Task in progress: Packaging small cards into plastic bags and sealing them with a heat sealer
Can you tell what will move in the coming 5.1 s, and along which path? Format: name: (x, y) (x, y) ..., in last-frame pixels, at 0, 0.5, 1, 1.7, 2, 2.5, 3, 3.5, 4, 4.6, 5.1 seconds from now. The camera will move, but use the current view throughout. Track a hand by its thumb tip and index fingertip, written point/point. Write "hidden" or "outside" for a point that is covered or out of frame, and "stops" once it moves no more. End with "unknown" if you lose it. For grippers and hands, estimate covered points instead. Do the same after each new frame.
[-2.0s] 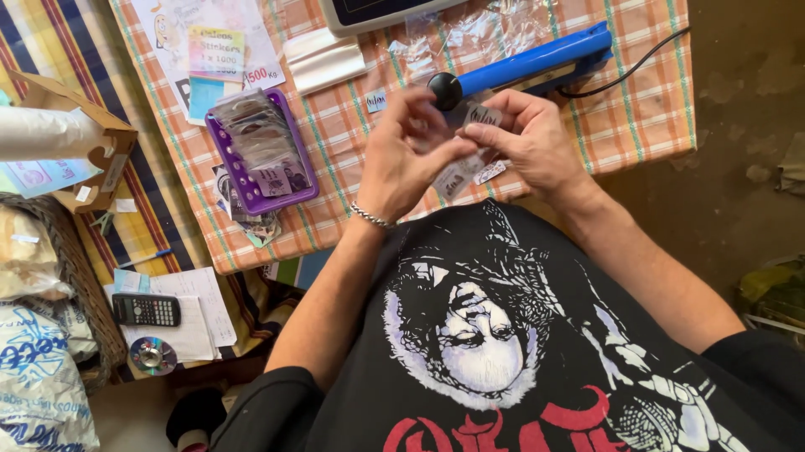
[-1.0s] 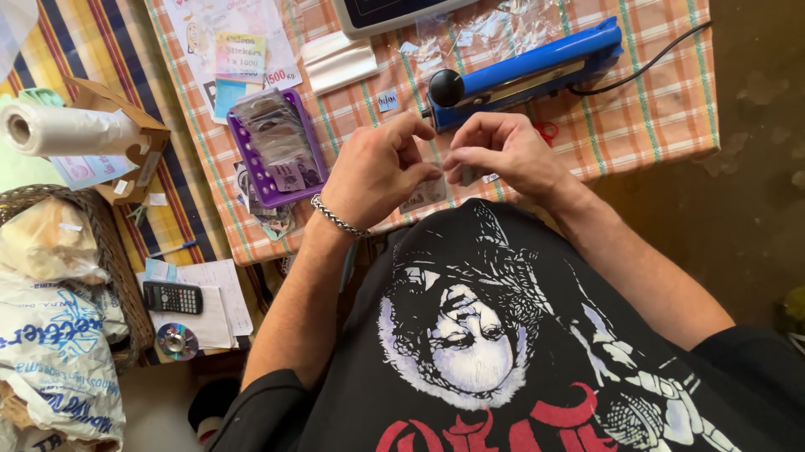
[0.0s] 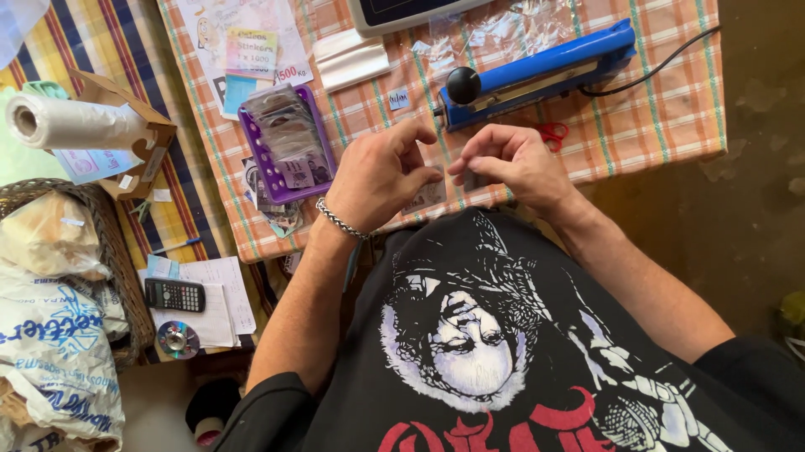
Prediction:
small printed card in clear plastic bag: (426, 195) (415, 196) (408, 202) (386, 163) (402, 143) (398, 103) (509, 99) (522, 95) (523, 92) stops
small holographic sticker in clear plastic: (475, 180) (468, 189) hidden hidden hidden hidden (487, 51) hidden hidden hidden hidden
left hand: (440, 176)/(433, 142) (425, 179)/(420, 145) (419, 185)/(413, 150) (385, 155)/(384, 147) (390, 130)/(390, 132) (407, 116)/(410, 115) (521, 107)/(525, 111) (536, 100)/(543, 106) (536, 95)/(539, 95) stops
right hand: (468, 164)/(462, 156) (454, 174)/(449, 158) (435, 194)/(440, 174) (404, 157)/(403, 131) (419, 129)/(413, 98) (401, 74)/(393, 58) (492, 63)/(483, 50) (517, 50)/(502, 44) (472, 20)/(497, 40) (506, 68)/(491, 68) (469, 53)/(460, 42)

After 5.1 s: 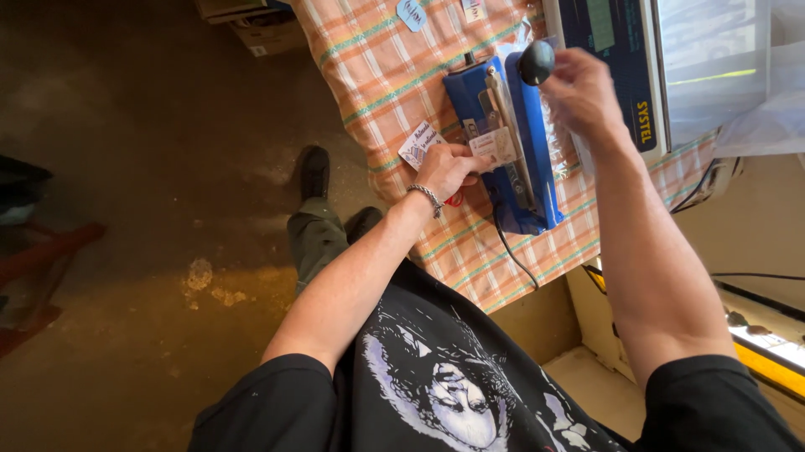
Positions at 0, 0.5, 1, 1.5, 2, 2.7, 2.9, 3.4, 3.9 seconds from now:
small printed card in clear plastic bag: (493, 148) (498, 149) (493, 149) (492, 151) (491, 158) (408, 181) (412, 181) (424, 171) (487, 139)
left hand: (491, 159)/(488, 164) (495, 161)/(490, 163) (494, 162)/(491, 164) (488, 149)/(478, 160) (481, 163)/(481, 168) (412, 171)/(410, 167) (418, 166)/(415, 161) (426, 169)/(419, 155) (490, 140)/(467, 119)
right hand: (533, 74)/(538, 65) (517, 68)/(518, 48) (506, 64)/(510, 55) (499, 66)/(507, 54) (498, 64)/(505, 56) (534, 94)/(523, 102) (508, 127)/(505, 118) (624, 75)/(624, 90) (562, 98)/(570, 106)

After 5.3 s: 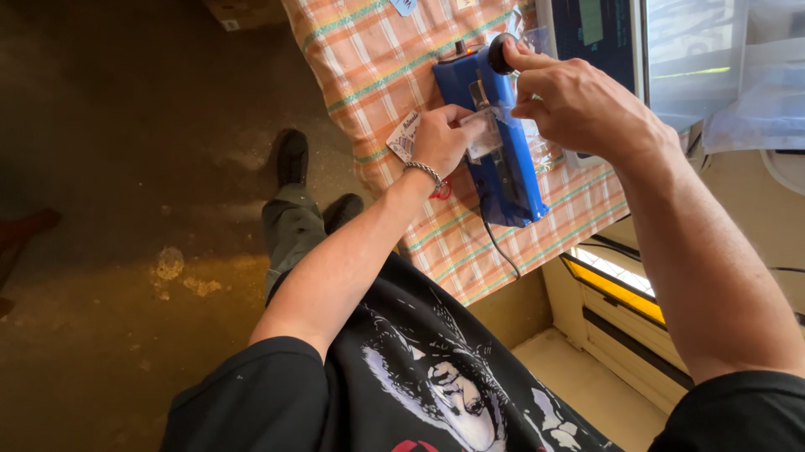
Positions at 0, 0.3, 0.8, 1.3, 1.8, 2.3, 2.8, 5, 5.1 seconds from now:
small printed card in clear plastic bag: (482, 133) (479, 135) (406, 135) outside outside stops
small holographic sticker in clear plastic: hidden hidden hidden (553, 136) (416, 208) (387, 190) (420, 173) (311, 191) (314, 191)
left hand: (484, 121)/(480, 124) (480, 126)/(468, 142) (394, 130)/(392, 141) outside (349, 38)/(355, 26) (397, 176)/(400, 176) (435, 185)/(425, 168) (308, 188)/(305, 189) (309, 188)/(307, 189)
right hand: (520, 109)/(519, 116) (515, 111)/(527, 113) (521, 98)/(537, 102) (573, 132)/(572, 151) (427, 195)/(443, 155) (390, 199)/(411, 148) (419, 182)/(436, 152) unknown

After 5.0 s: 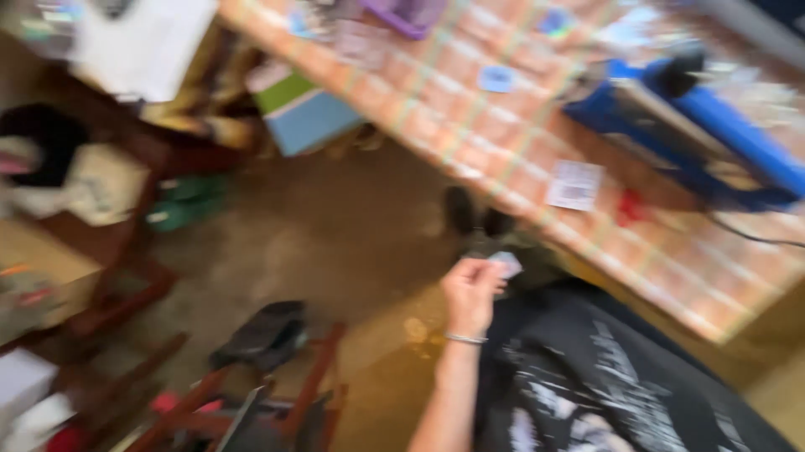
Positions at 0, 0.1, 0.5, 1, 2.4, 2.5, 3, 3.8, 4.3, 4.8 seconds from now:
small holographic sticker in clear plastic: (504, 265) (507, 265) (526, 262) (500, 278) (579, 242) (609, 254) (621, 231) (670, 126) (672, 129) (670, 133)
left hand: (501, 264)/(497, 265) (502, 265)/(500, 266) (520, 262)/(520, 268) (496, 279)/(498, 281) (577, 242)/(571, 251) (606, 251)/(599, 253) (613, 230)/(603, 236) (666, 128)/(664, 138) stops

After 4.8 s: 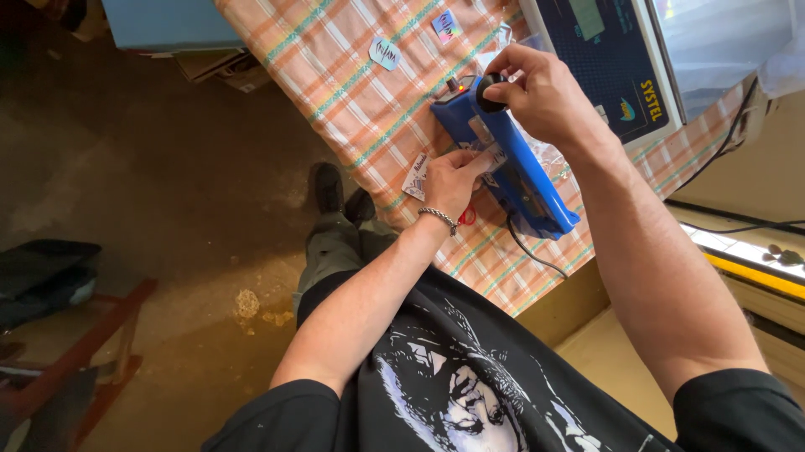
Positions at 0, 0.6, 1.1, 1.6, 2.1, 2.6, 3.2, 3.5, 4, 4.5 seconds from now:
small holographic sticker in clear plastic: (493, 158) (470, 184) (412, 205) (400, 207) (425, 190) (425, 192) (492, 158) (500, 152) (497, 152) (494, 155)
blue heat sealer with black knob: (507, 158) (504, 161) (506, 157) (506, 157) (506, 157) (506, 157) (487, 166) (492, 164) stops
left hand: (491, 155)/(489, 162) (469, 178)/(467, 186) (407, 206)/(407, 215) (397, 208)/(397, 214) (422, 194)/(418, 192) (425, 195)/(424, 191) (488, 154)/(467, 135) (498, 149)/(478, 142) (495, 149)/(479, 142) (487, 150)/(491, 161)
right hand: (488, 91)/(490, 82) (491, 91)/(495, 84) (540, 101)/(533, 86) (520, 124)/(525, 123) (547, 132)/(537, 104) (554, 149)/(550, 149) (520, 99)/(515, 68) (515, 100)/(511, 80) (496, 96)/(500, 81) (488, 96)/(495, 89)

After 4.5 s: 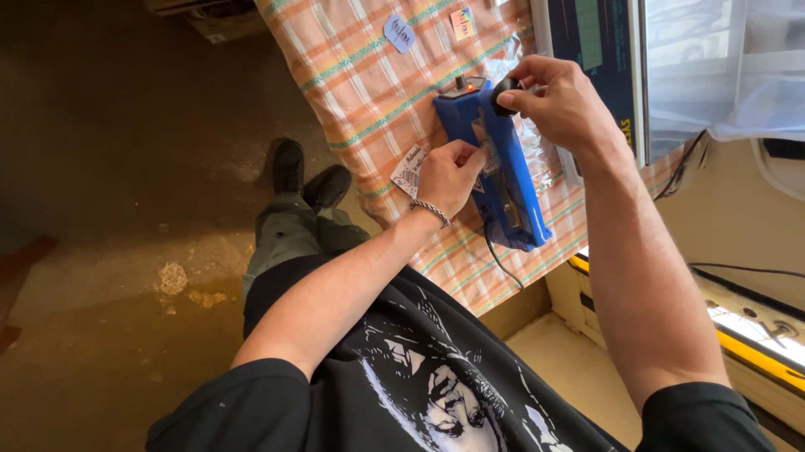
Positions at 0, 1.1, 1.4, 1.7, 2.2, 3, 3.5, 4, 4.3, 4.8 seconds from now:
small holographic sticker in clear plastic: (488, 157) (403, 201) (405, 216) (399, 216) (366, 186) hidden hidden hidden hidden hidden
left hand: (484, 151)/(483, 163) (396, 201)/(399, 208) (397, 216)/(402, 226) (391, 216)/(396, 226) (354, 183)/(356, 189) outside (385, 23)/(385, 20) outside outside outside
right hand: (501, 96)/(508, 92) (568, 105)/(561, 94) (523, 133)/(518, 140) (531, 140)/(536, 140) (579, 181)/(576, 178) (587, 207)/(590, 205) (497, 237)/(480, 237) (408, 275)/(406, 268) (452, 254)/(451, 249) (457, 241)/(451, 237)

